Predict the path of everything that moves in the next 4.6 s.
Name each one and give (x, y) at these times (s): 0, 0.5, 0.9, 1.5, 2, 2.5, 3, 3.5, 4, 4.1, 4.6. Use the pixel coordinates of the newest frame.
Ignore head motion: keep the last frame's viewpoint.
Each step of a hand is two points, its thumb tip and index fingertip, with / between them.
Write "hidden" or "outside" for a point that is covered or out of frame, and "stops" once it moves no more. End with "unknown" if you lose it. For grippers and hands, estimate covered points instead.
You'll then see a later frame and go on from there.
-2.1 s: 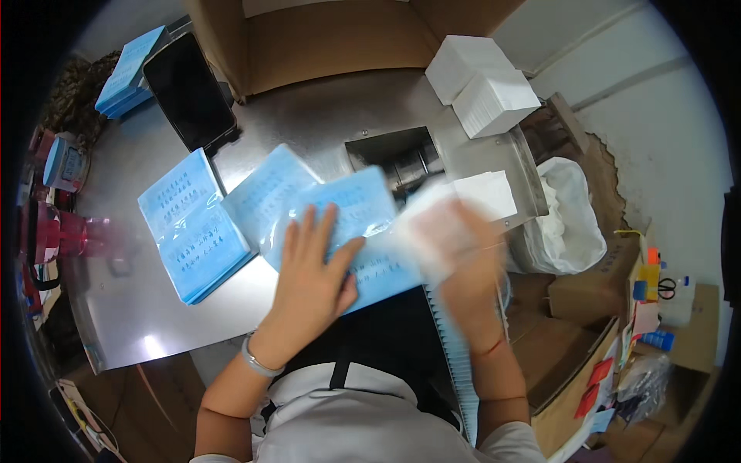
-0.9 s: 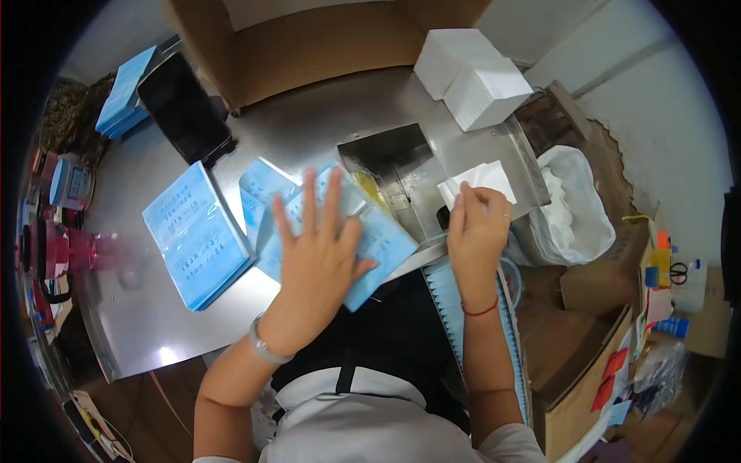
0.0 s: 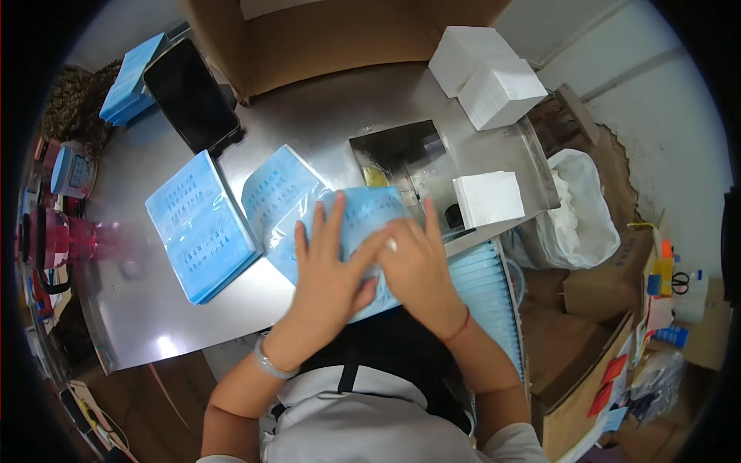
blue printed plastic pouch: (359, 249) (440, 194) (440, 194) hidden hidden hidden hidden hidden hidden hidden hidden
blue printed plastic pouch: (287, 208) (323, 220) (367, 237) (361, 236) (378, 231) (385, 185) (437, 190) hidden hidden hidden hidden
blue printed plastic pouch: (200, 227) (200, 227) (200, 227) (200, 227) (200, 227) (200, 227) (202, 217) (366, 241) (367, 236) (370, 235) (364, 232)
stack of white tissues: (501, 94) (501, 94) (501, 94) (501, 94) (501, 94) (501, 94) (501, 94) (501, 94) (501, 94) (500, 97) (502, 178)
folded white tissue: (491, 198) (490, 192) (490, 191) (351, 219) hidden hidden hidden hidden hidden hidden hidden
folded white tissue: hidden hidden hidden hidden hidden (500, 197) (483, 198) (466, 227) (358, 220) (362, 218) hidden
left hand: (360, 277)/(381, 229) (350, 277)/(347, 243) (364, 284)/(350, 247) (350, 285)/(363, 256) (370, 281)/(354, 238) (397, 297)/(426, 261) (206, 243)/(184, 223) (361, 282)/(362, 250) (352, 277)/(361, 253) (352, 280)/(358, 245) (367, 265)/(345, 230)
right hand: (371, 262)/(361, 247) (462, 199)/(469, 184) (488, 211)/(491, 185) (450, 214)/(446, 196) (497, 211)/(495, 188) (395, 207)/(392, 192) (471, 216)/(477, 194) (463, 249)/(462, 220) (464, 133)/(459, 120) (500, 79)/(504, 71) (516, 169)/(516, 158)

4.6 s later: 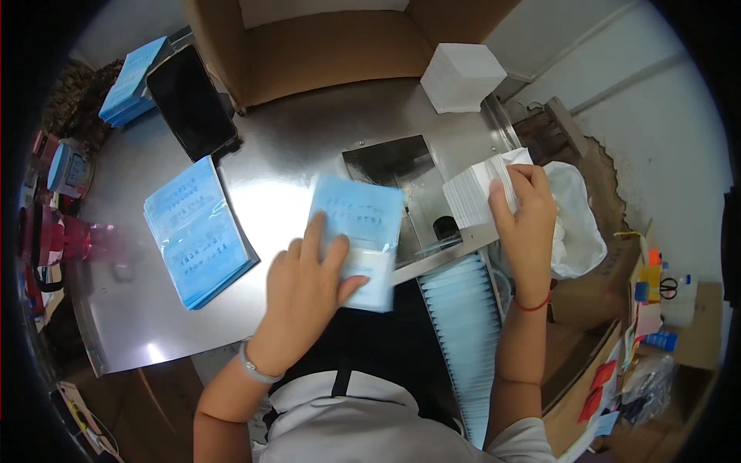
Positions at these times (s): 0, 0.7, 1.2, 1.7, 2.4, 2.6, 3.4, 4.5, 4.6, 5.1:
blue printed plastic pouch: (353, 243) (380, 200) (426, 203) hidden hidden hidden hidden hidden hidden hidden
blue printed plastic pouch: (198, 231) (198, 231) (195, 221) (358, 253) (341, 241) (359, 244) (392, 211) hidden hidden hidden
blue printed plastic pouch: hidden hidden hidden (199, 231) (199, 231) (199, 231) (199, 231) (357, 254) (358, 248) (349, 244)
folded white tissue: hidden (509, 182) (500, 178) (433, 235) hidden hidden hidden hidden hidden hidden
folded white tissue: hidden hidden hidden hidden hidden hidden (504, 190) (406, 266) (354, 294) (349, 239)
left hand: (356, 275)/(335, 241) (363, 303)/(381, 261) (198, 249)/(181, 235) (344, 290)/(341, 259) (344, 272)/(336, 236) (365, 273)/(344, 234) (308, 286)/(294, 249) (347, 282)/(344, 255) (332, 280)/(330, 251) (349, 291)/(353, 259)
right hand: (500, 181)/(501, 171) (389, 211)/(392, 211) (481, 193)/(486, 179) (447, 255)/(436, 226) (474, 199)/(479, 183) (490, 208)/(489, 191) (419, 194)/(419, 185) (419, 279)/(410, 257) (360, 304)/(343, 288) (473, 211)/(480, 191)

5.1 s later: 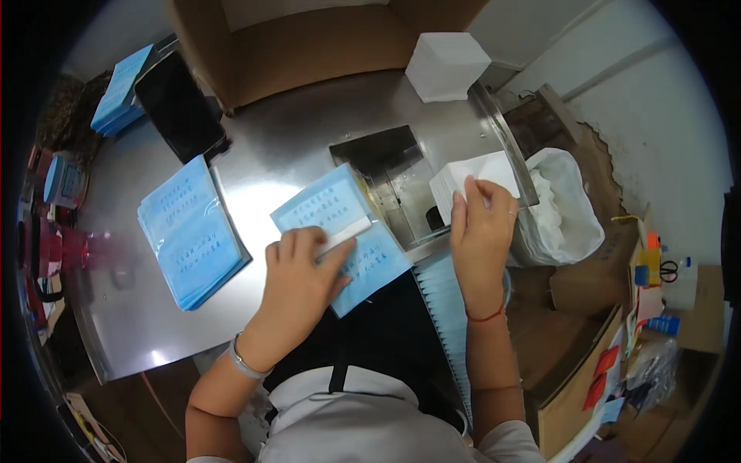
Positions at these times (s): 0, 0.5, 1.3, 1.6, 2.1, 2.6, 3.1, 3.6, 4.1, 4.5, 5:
blue printed plastic pouch: (342, 237) (356, 245) (423, 192) (423, 192) hidden hidden hidden hidden hidden hidden hidden
blue printed plastic pouch: (191, 231) (191, 231) (193, 223) (355, 245) (355, 247) (352, 250) (346, 241) (336, 233) (349, 230) (369, 198) (414, 199)
folded white tissue: (484, 177) (389, 236) hidden hidden hidden hidden hidden hidden hidden hidden hidden
folded white tissue: hidden (484, 182) (487, 177) (484, 179) (482, 179) (485, 177) (348, 232) hidden hidden hidden hidden
folded white tissue: hidden hidden hidden hidden hidden hidden (482, 185) (478, 179) (343, 276) hidden hidden
left hand: (343, 285)/(346, 252) (334, 278)/(336, 239) (210, 245)/(198, 241) (379, 285)/(353, 261) (372, 282)/(347, 261) (361, 279)/(343, 263) (331, 281)/(323, 254) (354, 267)/(344, 225) (315, 263)/(325, 222) (351, 314)/(355, 252) (200, 263)/(186, 235)
right hand: (466, 199)/(472, 179) (416, 257)/(407, 228) (465, 192)/(469, 176) (477, 202)/(478, 183) (466, 197)/(471, 176) (478, 195)/(480, 174) (349, 251)/(340, 235) (459, 200)/(462, 181) (363, 289)/(346, 267) (374, 205)/(377, 199) (450, 195)/(460, 178)

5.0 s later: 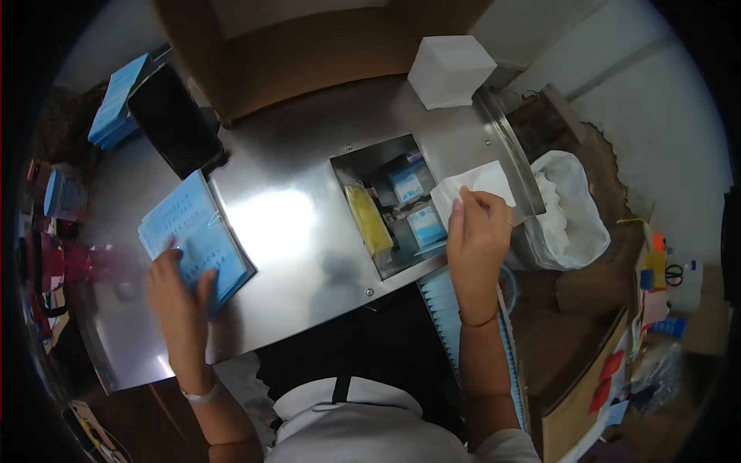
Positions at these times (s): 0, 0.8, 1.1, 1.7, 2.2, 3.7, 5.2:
blue printed plastic pouch: (195, 241) (345, 255) (342, 250) (356, 253) (390, 215) hidden hidden
blue printed plastic pouch: hidden (193, 248) (193, 248) (193, 248) (193, 248) (350, 254) (420, 197)
folded white tissue: (478, 185) (354, 257) (341, 237) hidden hidden hidden hidden
folded white tissue: hidden (482, 195) (477, 186) (397, 250) hidden hidden hidden
folded white tissue: hidden hidden hidden (475, 195) (475, 195) (342, 242) hidden
left hand: (204, 276)/(189, 249) (336, 289)/(321, 260) (342, 302)/(341, 263) (336, 287)/(341, 246) (296, 288)/(274, 259) (335, 291)/(341, 265) (226, 253)/(212, 252)
right hand: (454, 203)/(463, 186) (360, 260)/(351, 245) (454, 205)/(459, 186) (418, 264)/(404, 239) (408, 205)/(415, 189) (436, 223)/(433, 203) (451, 208)/(457, 192)

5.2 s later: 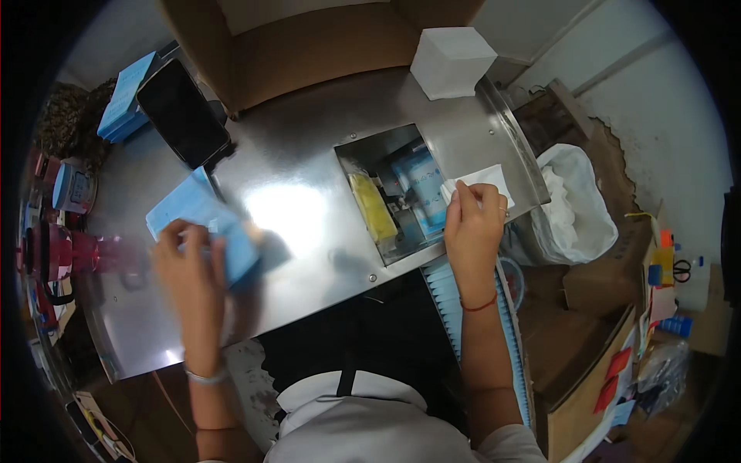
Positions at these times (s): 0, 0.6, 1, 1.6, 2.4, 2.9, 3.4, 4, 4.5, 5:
blue printed plastic pouch: (203, 229) (358, 247) (342, 238) (344, 243) (384, 201) (419, 185) hidden hidden hidden hidden
blue printed plastic pouch: hidden (197, 240) (197, 240) (197, 240) (197, 240) (197, 240) (197, 240) (196, 238) (353, 252) (350, 244)
stack of white tissues: (452, 63) (452, 63) (452, 63) (452, 63) (452, 63) (457, 49) (435, 62) (476, 156) (479, 176) (479, 176)
folded white tissue: (479, 186) (482, 191) (353, 230) hidden hidden hidden hidden hidden hidden hidden
folded white tissue: hidden hidden hidden hidden hidden hidden hidden (494, 138) (399, 224) (346, 229)
left hand: (227, 245)/(213, 243) (366, 288)/(356, 257) (337, 284)/(326, 264) (374, 266)/(351, 231) (381, 295)/(391, 254) (353, 282)/(347, 241) (341, 295)/(345, 257) (196, 262)/(181, 251) (346, 283)/(345, 249) (343, 284)/(345, 260)
right hand: (452, 199)/(459, 183) (481, 215)/(475, 189) (354, 256)/(343, 242) (462, 210)/(462, 187) (399, 198)/(411, 190) (468, 24)/(487, 29) (454, 48)/(474, 26) (472, 163)/(482, 146) (428, 251)/(414, 219) (451, 177)/(453, 154)

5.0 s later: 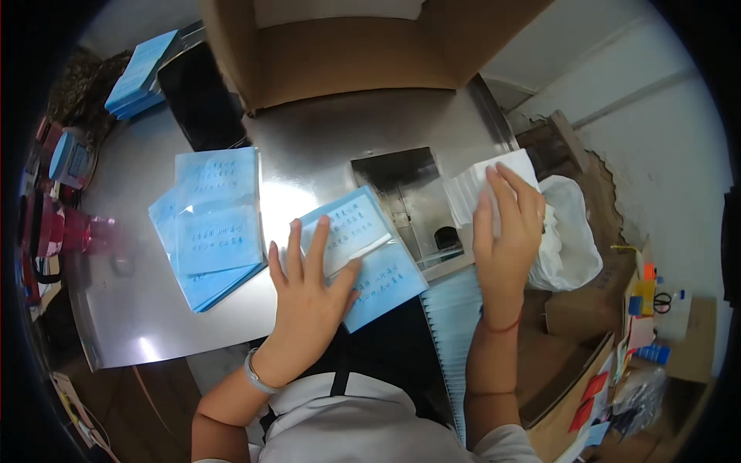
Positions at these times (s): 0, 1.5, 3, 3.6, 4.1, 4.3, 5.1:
blue printed plastic pouch: (359, 256) (420, 216) hidden hidden hidden hidden hidden
blue printed plastic pouch: (218, 211) (214, 212) (362, 242) (391, 200) (428, 215) (428, 215) hidden
blue printed plastic pouch: hidden hidden (209, 235) (209, 235) (209, 235) (204, 236) (350, 254)
folded white tissue: hidden hidden hidden (498, 198) (498, 198) (491, 192) (363, 256)
left hand: (346, 293)/(352, 270) (209, 239)/(195, 217) (358, 287)/(347, 251) (381, 323)/(398, 277) (235, 257)/(210, 216) (206, 262)/(189, 239) (335, 288)/(329, 261)
right hand: (463, 204)/(467, 183) (474, 210)/(481, 194) (494, 217)/(496, 193) (387, 232)/(395, 232) (434, 296)/(441, 296) (469, 221)/(478, 208) (355, 283)/(346, 260)

